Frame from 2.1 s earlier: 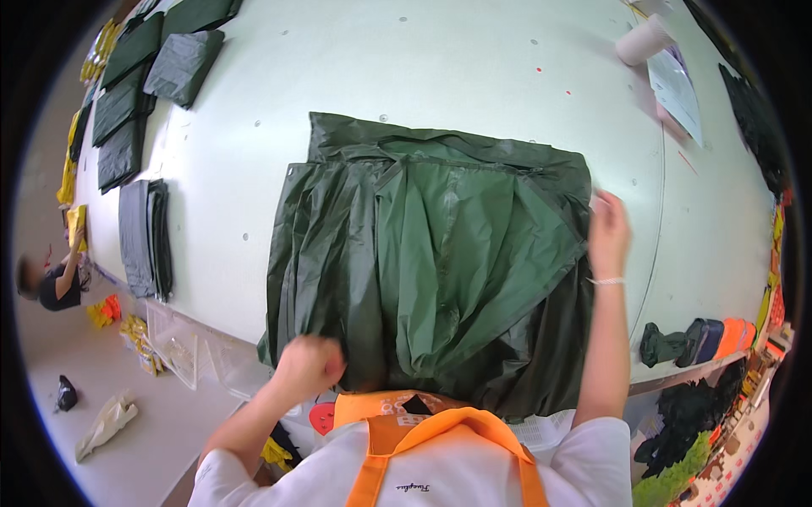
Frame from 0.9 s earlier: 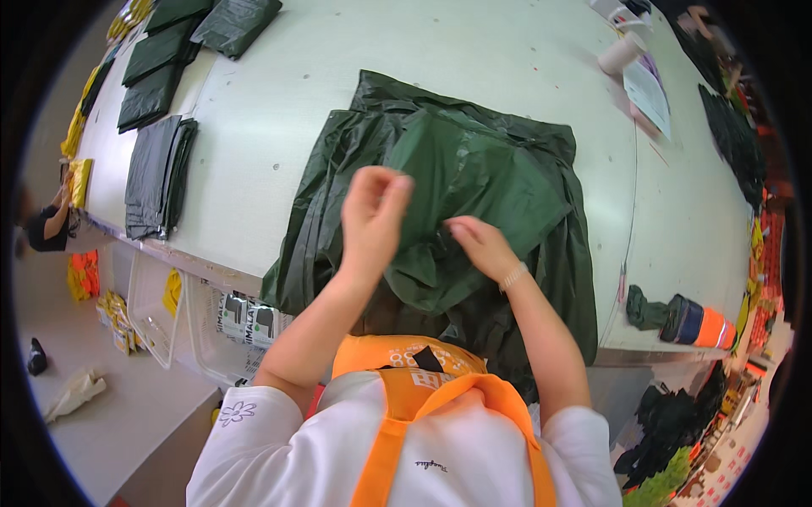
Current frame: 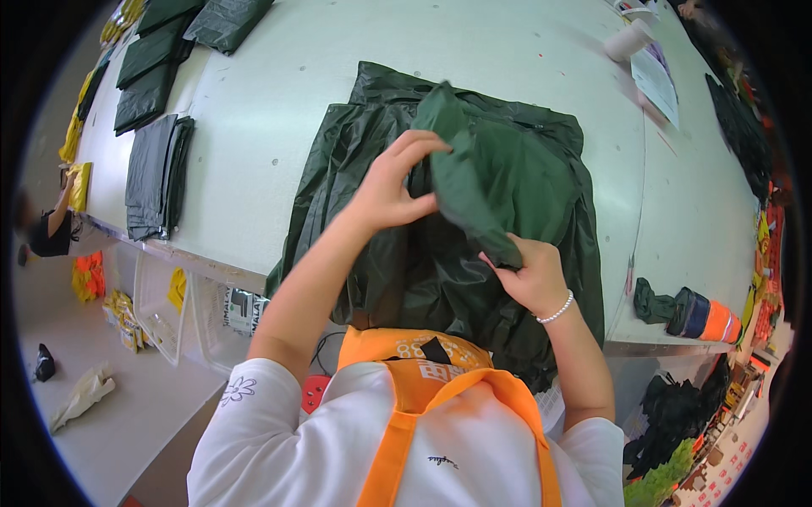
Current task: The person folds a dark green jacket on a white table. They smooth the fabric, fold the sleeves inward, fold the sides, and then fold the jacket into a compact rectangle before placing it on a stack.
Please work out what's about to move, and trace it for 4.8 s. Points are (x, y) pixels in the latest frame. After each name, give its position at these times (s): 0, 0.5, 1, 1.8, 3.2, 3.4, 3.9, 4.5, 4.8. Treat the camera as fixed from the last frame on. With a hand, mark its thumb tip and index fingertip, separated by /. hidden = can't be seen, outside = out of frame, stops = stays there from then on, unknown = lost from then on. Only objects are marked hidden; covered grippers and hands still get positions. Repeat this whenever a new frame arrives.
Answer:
left hand: (442, 197)/(446, 149) (449, 272)/(454, 264) (440, 264)/(449, 254) (431, 302)/(422, 289) (352, 143)/(356, 138) (349, 159)/(348, 156) (367, 137)/(352, 130) (336, 125)/(342, 114) (351, 118)/(334, 109)
right hand: (486, 264)/(492, 238) (476, 256)/(500, 258) (494, 215)/(495, 226) (489, 212)/(507, 189) (576, 209)/(580, 210) (578, 193)/(584, 187) (437, 274)/(435, 239) (536, 234)/(552, 216) (568, 222)/(575, 223)

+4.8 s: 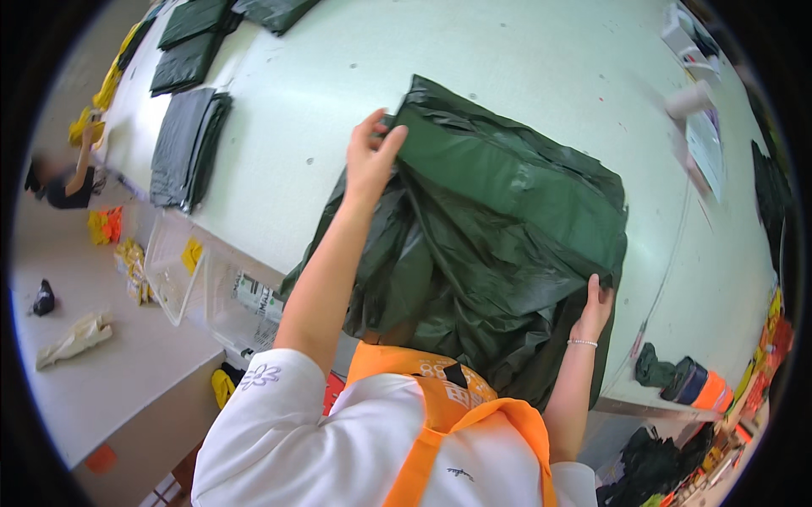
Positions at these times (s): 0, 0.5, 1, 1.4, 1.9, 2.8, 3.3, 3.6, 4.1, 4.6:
dark green rain jacket: (476, 241) (491, 249) (486, 247) (483, 249) (486, 253) (487, 249) (494, 248) (491, 244) (492, 241) (489, 237)
left hand: (398, 133)/(381, 119) (408, 167)/(395, 157) (518, 239)/(527, 220) (525, 224)/(517, 226) (485, 264)/(504, 247) (503, 204)/(499, 196) (512, 181)/(512, 167) (513, 171)/(511, 157) (504, 115)/(504, 113) (481, 102)/(483, 100)
right hand: (594, 278)/(600, 278) (597, 256)/(606, 253) (506, 272)/(510, 254) (508, 299)/(504, 274) (511, 240)/(528, 238) (515, 210)/(522, 207) (525, 189)/(528, 183) (522, 182)/(527, 164) (526, 170)/(526, 164) (536, 148)/(542, 137)

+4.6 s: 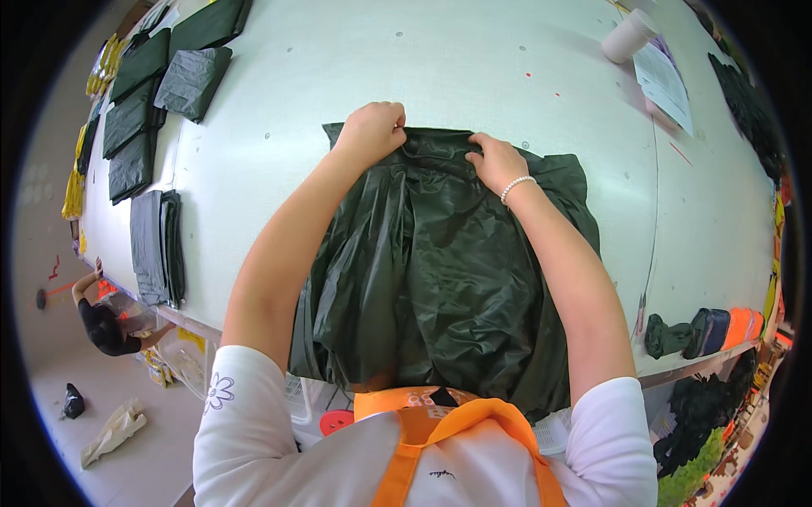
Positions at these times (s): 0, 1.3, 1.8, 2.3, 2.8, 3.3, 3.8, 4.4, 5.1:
dark green rain jacket: (444, 266) (450, 269) (457, 267) (460, 269) (478, 271) (472, 281) (436, 342) (423, 361) (421, 364)
small pink thread snips: (641, 316) (641, 316) (641, 316) (641, 316) (641, 316) (643, 307) (430, 270) (382, 285) (386, 308)
left hand: (393, 132)/(395, 128) (520, 163)/(521, 155) (534, 168)/(522, 155) (517, 156)/(514, 156) (374, 151)/(369, 145) (359, 199)/(348, 207) (381, 265)/(363, 252) (381, 274)/(390, 265) (356, 260)/(372, 265)
right hand: (469, 156)/(474, 141) (540, 167)/(546, 157) (546, 166)/(551, 154) (551, 168)/(555, 165) (602, 196)/(607, 190) (640, 303)/(645, 299) (421, 249)/(427, 238) (390, 246)/(398, 235) (403, 270)/(410, 254)

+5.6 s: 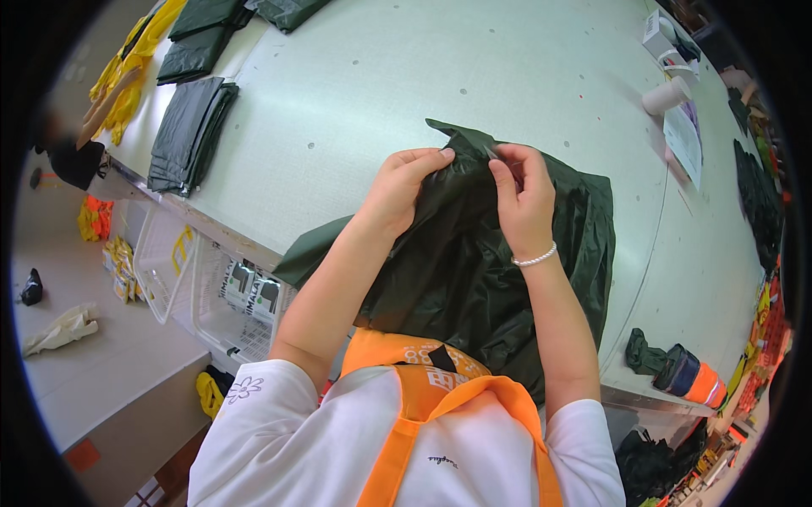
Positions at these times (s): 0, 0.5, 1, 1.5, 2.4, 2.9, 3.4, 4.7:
dark green rain jacket: (467, 266) (464, 267) (464, 272) (463, 271) (465, 269) (463, 273) (456, 279) (462, 275)
small pink thread snips: (504, 162) (505, 175) (497, 163) (492, 183) (504, 154) (481, 178) (471, 186) (481, 175)
left hand: (447, 152)/(457, 161) (447, 170)/(459, 160) (464, 191)/(464, 182) (460, 183)/(464, 179) (452, 175)/(460, 171) (453, 171)/(460, 175) (456, 175)/(463, 182) (457, 177)/(464, 171)
right hand: (495, 162)/(501, 156) (477, 166)/(485, 169) (472, 172)/(480, 178) (495, 183)/(500, 173) (507, 160)/(505, 152) (489, 182)/(491, 170) (490, 188)/(492, 176) (484, 174)/(490, 161)

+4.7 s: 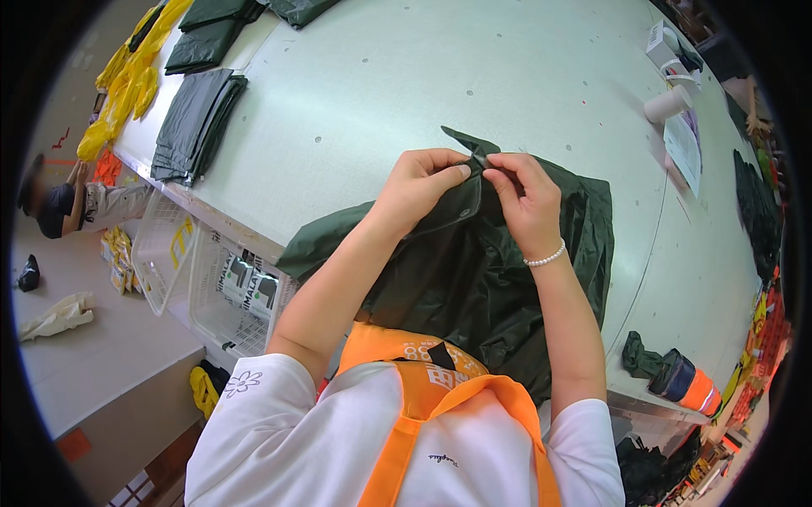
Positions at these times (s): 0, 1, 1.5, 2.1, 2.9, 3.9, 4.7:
small pink thread snips: (492, 167) (494, 160) (502, 156) (469, 151) (502, 164) (540, 167) (498, 165)
left hand: (465, 172)/(472, 168) (475, 169)/(471, 156) (471, 161)/(468, 152) (480, 162)/(475, 155) (459, 148)/(465, 145) (454, 148)/(460, 145) (463, 156)/(468, 149)
right hand: (492, 170)/(498, 159) (491, 154)/(495, 150) (499, 159)/(516, 145) (499, 156)/(513, 149) (487, 161)/(493, 150) (509, 155)/(519, 154) (481, 162)/(490, 149)

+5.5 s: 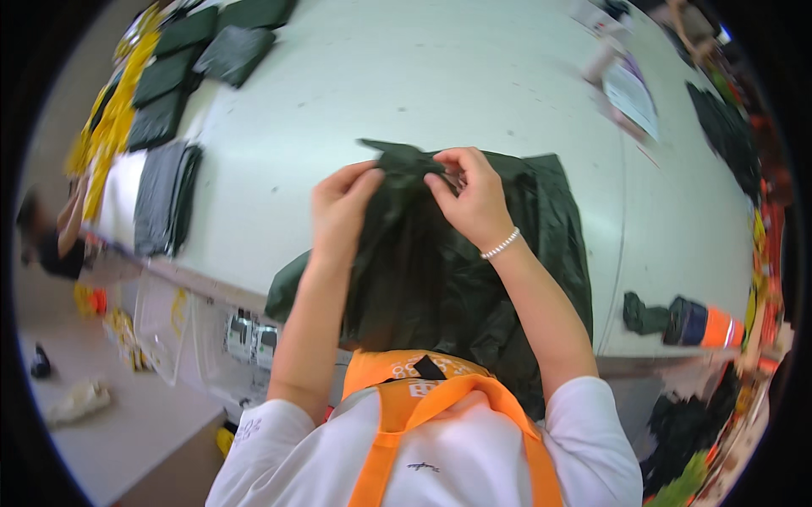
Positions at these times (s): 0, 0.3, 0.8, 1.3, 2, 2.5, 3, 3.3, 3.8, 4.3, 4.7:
dark green rain jacket: (444, 273) (464, 252) (498, 247) (536, 253) (489, 277) (436, 388) (407, 440) (393, 478) (385, 280) (420, 209) (426, 193)
small pink thread snips: (450, 181) (585, 202) (622, 205) (645, 216) (620, 260) (624, 276) (624, 276) (624, 276) (624, 276) (624, 276) hidden
left hand: (377, 173)/(377, 165) (341, 157)/(322, 140) (584, 170)/(571, 126) (613, 164)/(594, 164) (529, 258)/(543, 240) outside (339, 477)/(333, 450) (330, 470)/(324, 446) unknown
right hand: (443, 174)/(450, 162) (576, 197)/(582, 201) (598, 197)/(586, 190) (617, 203)/(603, 192) (612, 266)/(623, 255) (441, 267)/(442, 239) (523, 473)/(528, 473) outside/(564, 498) unknown

